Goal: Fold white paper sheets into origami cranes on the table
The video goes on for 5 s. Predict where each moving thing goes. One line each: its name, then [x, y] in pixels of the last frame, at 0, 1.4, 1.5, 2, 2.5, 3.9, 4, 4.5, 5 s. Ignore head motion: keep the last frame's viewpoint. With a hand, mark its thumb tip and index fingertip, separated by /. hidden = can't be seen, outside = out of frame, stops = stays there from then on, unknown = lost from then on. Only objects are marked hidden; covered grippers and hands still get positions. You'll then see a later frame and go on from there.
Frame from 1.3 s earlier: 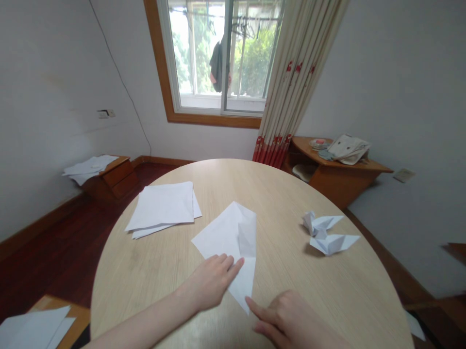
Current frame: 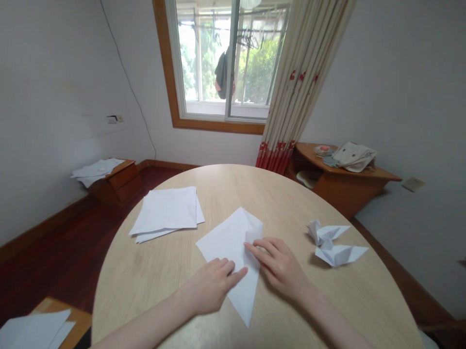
partly folded white origami paper: [236, 254] [245, 253] [246, 252] [239, 254] [225, 265] [217, 288] stops
left hand: [227, 288]/[246, 271] [242, 341]/[254, 274] [244, 336]/[253, 272] [243, 296]/[251, 283] [239, 286]/[237, 285] [247, 308]/[236, 288] [242, 311]/[237, 293] [241, 317]/[239, 313] [240, 311]/[240, 299]
right hand: [263, 257]/[245, 246] [274, 272]/[257, 269] [278, 273]/[258, 267] [266, 271]/[257, 272] [257, 268]/[256, 274] [245, 295]/[250, 292] [247, 293]/[252, 290] [252, 289]/[257, 288] [249, 292]/[257, 290]

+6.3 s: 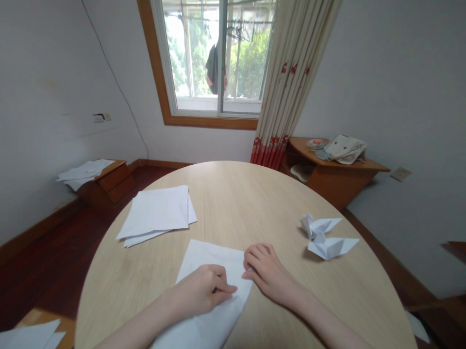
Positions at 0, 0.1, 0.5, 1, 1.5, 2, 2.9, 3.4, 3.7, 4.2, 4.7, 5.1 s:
left hand: [232, 297]/[239, 295] [233, 293]/[239, 293] [235, 288]/[232, 298] [236, 288]/[228, 301] [236, 287]/[228, 301] [236, 288]/[230, 300] [237, 288]/[229, 301] [237, 289]/[232, 300] [236, 288]/[231, 300] [230, 289]/[241, 286] [229, 287]/[233, 277] [242, 318]/[232, 288]
right hand: [244, 272]/[247, 272] [243, 269]/[247, 267] [251, 256]/[253, 254] [258, 242]/[262, 249] [254, 265]/[259, 273] [252, 289]/[255, 298] [254, 292]/[256, 304] [259, 261]/[262, 272] [264, 252]/[266, 262] [253, 253]/[250, 258] [250, 260]/[244, 262] [247, 272]/[243, 263]

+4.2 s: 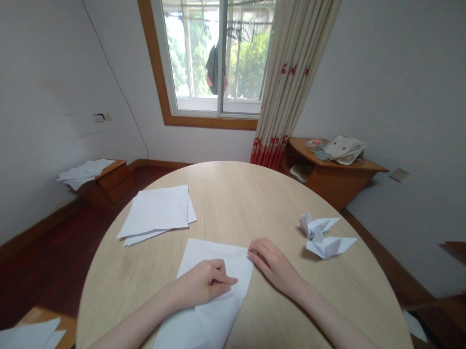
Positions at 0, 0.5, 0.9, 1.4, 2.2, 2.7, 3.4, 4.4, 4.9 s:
partly folded white origami paper: [208, 288] [211, 287] [210, 287] [211, 286] [223, 258] [227, 252] [234, 253] [235, 249] [239, 246]
left hand: [229, 287]/[240, 284] [228, 285]/[232, 276] [240, 315]/[231, 286] [241, 316]/[229, 285] [225, 273]/[226, 259] [226, 267]/[230, 251] [220, 259]/[229, 249] [223, 267]/[228, 247] [229, 292]/[234, 260]
right hand: [252, 251]/[249, 257] [248, 258]/[243, 261] [246, 270]/[242, 262] [243, 266]/[236, 253] [254, 261]/[257, 269] [253, 261]/[253, 268] [254, 268]/[239, 258] [243, 283]/[232, 263] [244, 309]/[235, 258]

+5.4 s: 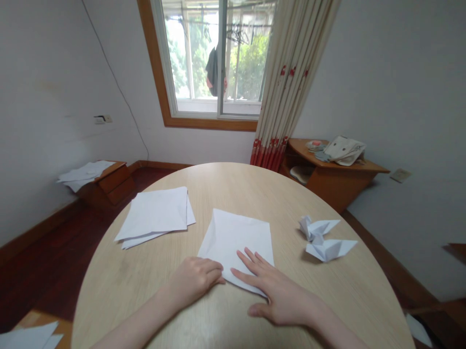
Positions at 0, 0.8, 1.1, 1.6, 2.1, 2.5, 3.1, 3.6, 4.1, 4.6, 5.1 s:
partly folded white origami paper: [239, 247] [237, 243] [239, 240] [240, 241] [241, 244] [241, 249] [241, 252] [238, 253] [236, 255] [235, 255] [230, 257]
left hand: [226, 280]/[221, 277] [221, 264]/[213, 266] [219, 263]/[211, 264] [216, 264]/[213, 267] [224, 273]/[219, 274] [229, 285]/[225, 288] [224, 294]/[236, 282] [234, 317]/[245, 284] [239, 327]/[245, 279] [237, 309]/[245, 281] [236, 299]/[243, 282]
right hand: [250, 318]/[231, 270] [245, 277]/[233, 270] [250, 259]/[254, 272] [259, 246]/[263, 235] [252, 261]/[237, 244] [251, 269]/[242, 266] [244, 266]/[243, 266] [253, 270]/[243, 266] [255, 271]/[243, 268] [253, 271]/[242, 268] [244, 268]/[233, 261]

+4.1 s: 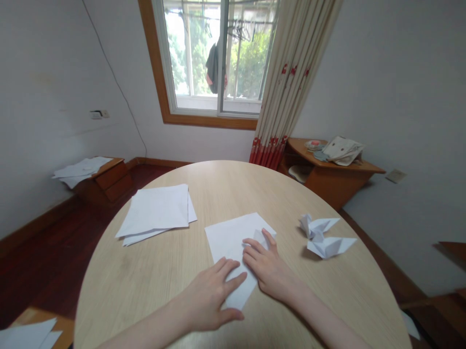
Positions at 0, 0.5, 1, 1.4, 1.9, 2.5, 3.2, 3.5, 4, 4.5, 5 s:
partly folded white origami paper: [238, 252] [237, 252] [232, 254] [228, 254] [223, 253] [222, 251] stops
left hand: [242, 323]/[248, 276] [240, 305]/[248, 277] [239, 295]/[246, 279] [237, 288]/[242, 276] [234, 284]/[238, 276] [231, 275]/[238, 271] [228, 272]/[236, 260] stops
right hand: [256, 268]/[245, 264] [254, 268]/[244, 265] [246, 265]/[235, 258] [255, 258]/[241, 241] [252, 257]/[256, 262] [251, 259]/[256, 266] [248, 257]/[255, 263] [247, 266]/[253, 274] [251, 289]/[257, 299] [255, 308]/[262, 322] [255, 309]/[265, 320]

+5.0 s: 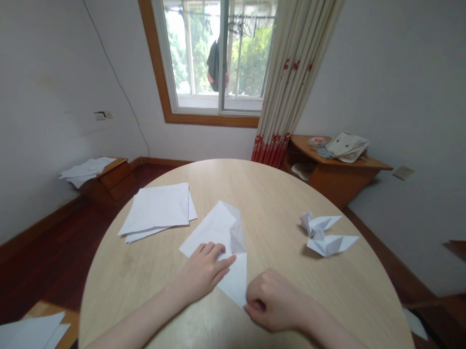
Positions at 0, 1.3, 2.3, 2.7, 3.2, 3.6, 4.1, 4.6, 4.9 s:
partly folded white origami paper: [221, 245] [234, 248] [231, 243] [223, 254] [225, 267] [220, 281] [219, 283] [208, 293] [207, 294]
left hand: [227, 267]/[236, 259] [225, 271]/[237, 268] [235, 285]/[243, 280] [229, 274]/[218, 294] [228, 281]/[217, 288] [236, 284]/[225, 288] [237, 284]/[238, 300] [234, 319]/[234, 319] [239, 303]/[228, 311]
right hand: [254, 305]/[263, 316] [262, 256]/[245, 254] [262, 265]/[244, 259] [253, 269]/[251, 274] [250, 263]/[260, 276] [245, 282]/[256, 290] [246, 282]/[253, 284] [243, 285]/[252, 289] [243, 289]/[249, 289]

